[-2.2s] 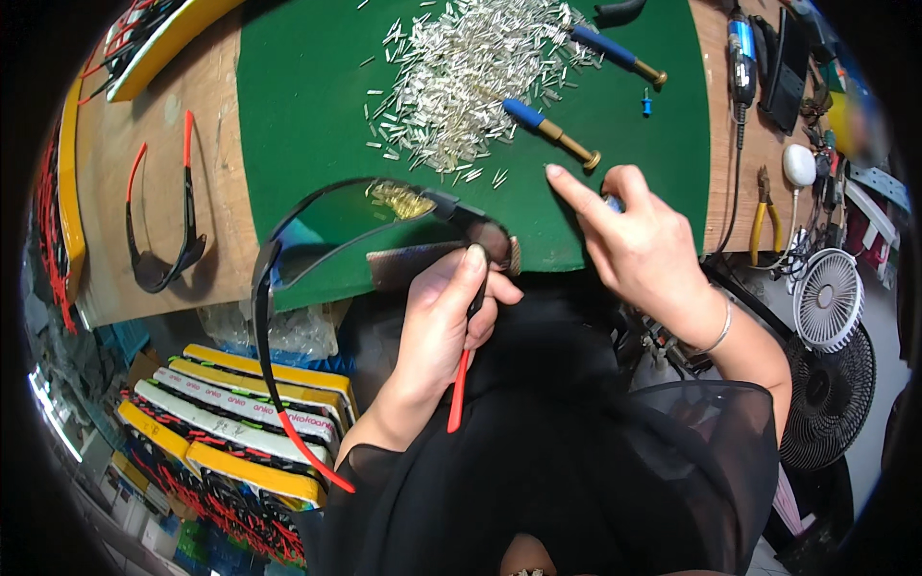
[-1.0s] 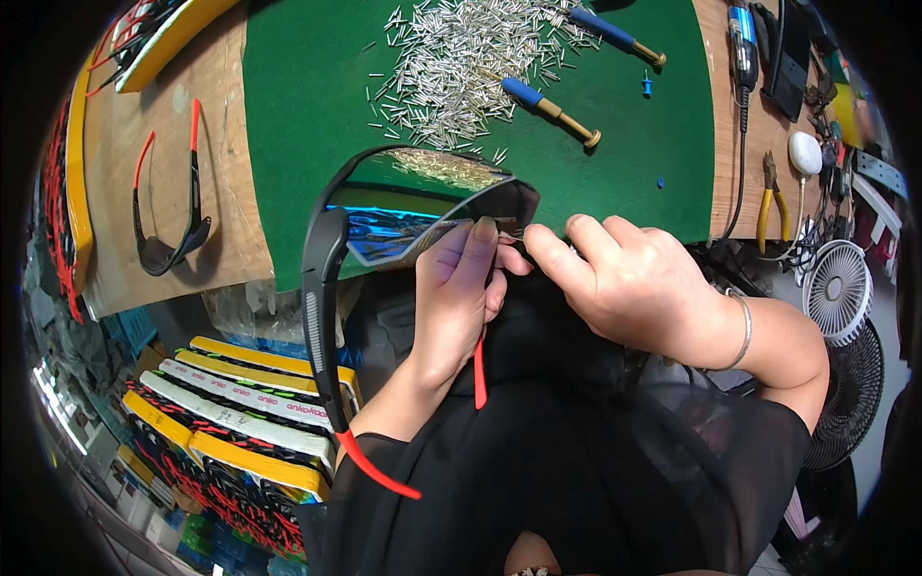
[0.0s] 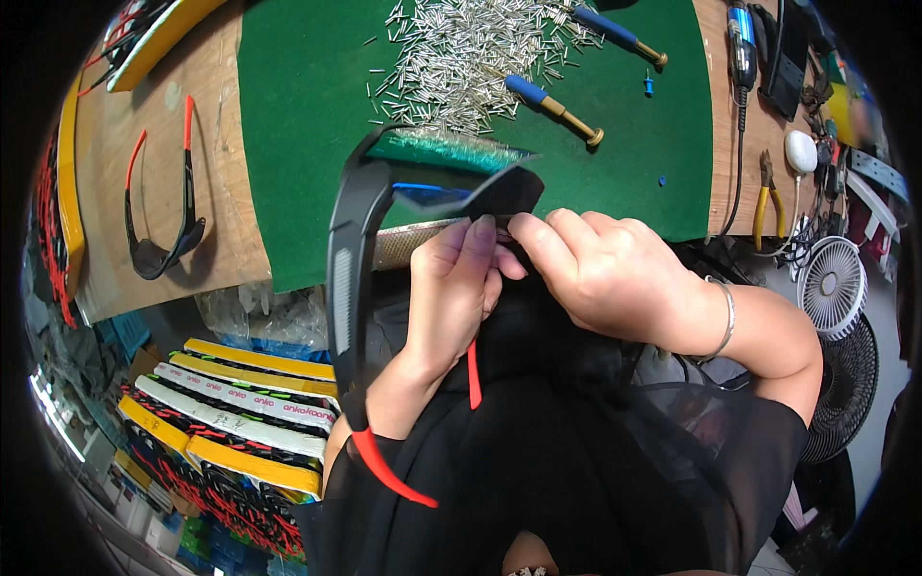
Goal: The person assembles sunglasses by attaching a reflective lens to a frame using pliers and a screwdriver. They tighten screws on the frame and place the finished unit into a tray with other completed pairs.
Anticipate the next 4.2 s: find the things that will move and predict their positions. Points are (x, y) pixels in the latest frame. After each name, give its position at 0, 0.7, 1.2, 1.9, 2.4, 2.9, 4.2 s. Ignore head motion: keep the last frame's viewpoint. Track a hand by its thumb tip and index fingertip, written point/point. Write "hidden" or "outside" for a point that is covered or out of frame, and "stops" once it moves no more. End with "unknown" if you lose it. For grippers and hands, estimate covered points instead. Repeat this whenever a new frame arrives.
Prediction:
black sunglasses with red tips and mirrored lens: (432, 180) (405, 140) (495, 223) (208, 306) (200, 219) (184, 201) hidden
black sunglasses with red tips and mirrored lens: (163, 251) (163, 251) (163, 251) (163, 251) (163, 251) (179, 212) hidden
green electric rotary tool: hidden (667, 117) (702, 148) stops
left hand: (482, 220)/(507, 253) (513, 237)/(532, 224) (524, 246)/(537, 226) (164, 302)/(163, 286) (143, 220)/(146, 227) (140, 213)/(155, 208) unknown
right hand: (549, 257)/(539, 230) (659, 140)/(677, 92) (560, 206)/(542, 184) (491, 225)/(490, 230) (473, 200)/(470, 188) (202, 241)/(182, 207) unknown

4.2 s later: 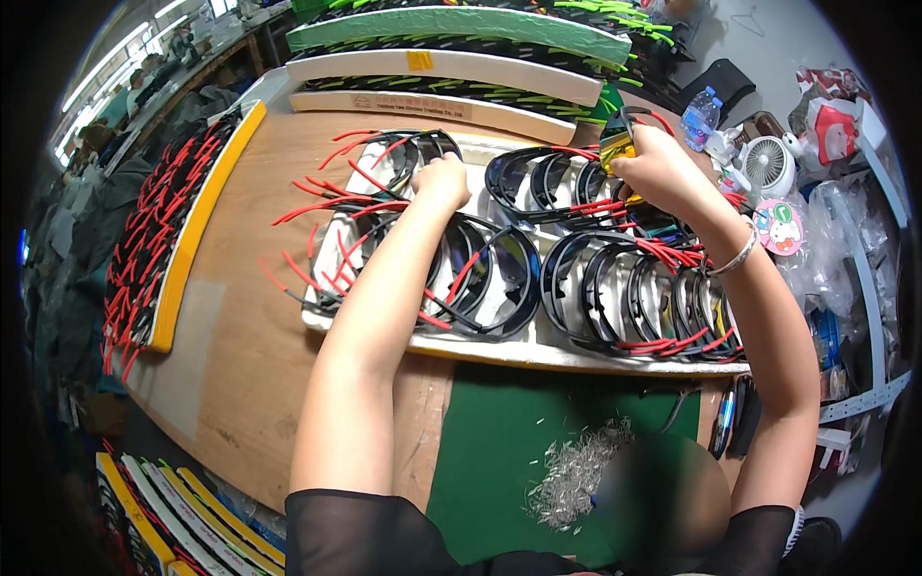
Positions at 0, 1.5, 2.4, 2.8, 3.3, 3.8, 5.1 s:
black sunglasses with red tips and mirrored lens: (504, 187) (487, 146) (494, 558) (546, 557) (555, 574) outside (503, 531)
black sunglasses with red tips and rainbow lens: (444, 148) (280, 409) (354, 413) stops
blue and brass screwdriver: (612, 519) (612, 519) (612, 519) (612, 519) (612, 519) (612, 519) (594, 494)
left hand: (458, 189)/(444, 164) (275, 466)/(268, 456) outside (503, 575)/(526, 572) (590, 550)/(593, 528) (603, 565)/(605, 545) (567, 561)/(579, 572)
right hand: (620, 161)/(623, 168) (443, 162)/(485, 131) (532, 543)/(527, 527) outside outside (626, 536)/(621, 533) (595, 506)/(610, 494)

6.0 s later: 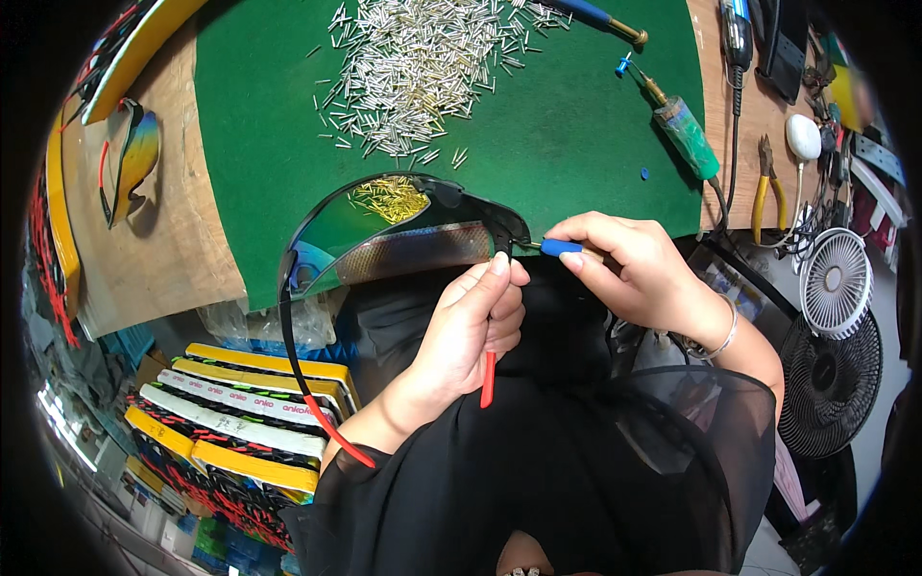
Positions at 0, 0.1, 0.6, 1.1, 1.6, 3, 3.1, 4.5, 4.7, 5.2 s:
black sunglasses with red tips and mirrored lens: (396, 223) (394, 223) (397, 225) (402, 229) (406, 253) (525, 139) (527, 135) (419, 224) (407, 226) (415, 248)
blue and brass screwdriver: (573, 252) (574, 252) (544, 250) (546, 246) (546, 256) hidden hidden (549, 258) stops
left hand: (496, 257)/(519, 278) (496, 258)/(520, 278) (497, 251)/(520, 276) (500, 244)/(515, 287) (508, 248)/(515, 298) (508, 246)/(532, 225) (501, 246)/(525, 224) (496, 249)/(523, 274) (497, 248)/(519, 279) (513, 254)/(522, 294)
right hand: (571, 258)/(558, 239) (571, 258)/(557, 239) (573, 261)/(572, 252) (550, 258)/(573, 253) (565, 275)/(563, 253) (520, 178)/(518, 166) (513, 166)/(521, 170) (559, 266)/(560, 251) (555, 272)/(565, 257) (550, 265)/(565, 273)

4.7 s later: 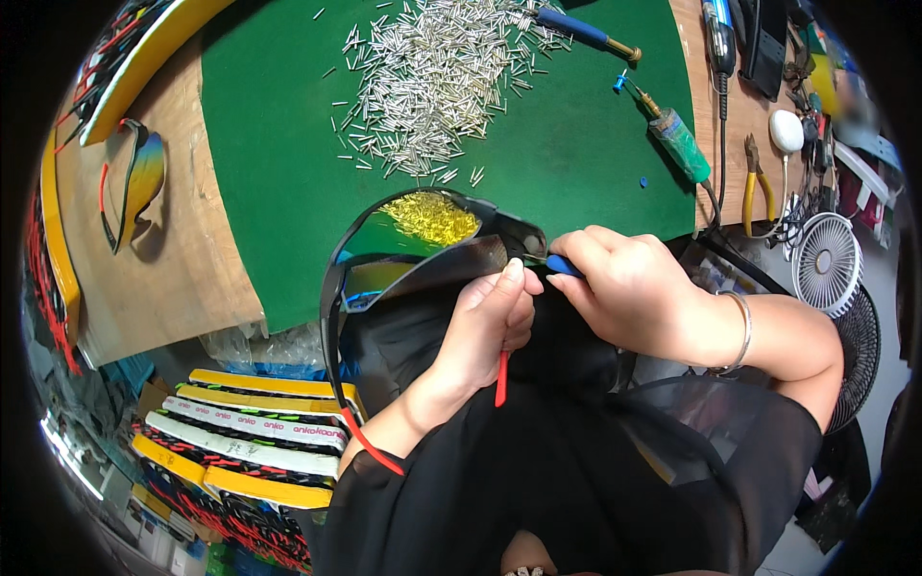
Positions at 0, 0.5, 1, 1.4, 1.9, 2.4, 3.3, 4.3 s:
black sunglasses with red tips and mirrored lens: (425, 245) (434, 265) (414, 208) (477, 259) (456, 228) (244, 193) (178, 212) (178, 212)
black sunglasses with red tips and rainbow lens: (141, 180) (141, 180) (141, 180) (141, 180) (141, 180) (141, 180) (421, 272) (504, 292)
blue and brass screwdriver: (563, 265) (563, 270) (641, 243) (549, 211) (529, 224) (515, 234) (624, 181) (689, 440)
left hand: (511, 261)/(533, 289) (526, 266)/(536, 302) (513, 271)/(535, 287) (528, 270)/(546, 283) (381, 226)/(346, 167) (162, 174)/(160, 174) (418, 317)/(406, 306) (512, 242)/(512, 208)
right hand: (568, 280)/(577, 266) (564, 274)/(577, 281) (614, 285)/(613, 228) (536, 240)/(488, 190) (444, 267)/(407, 247) (495, 258)/(473, 251) (592, 193)/(542, 172) (635, 447)/(620, 421)

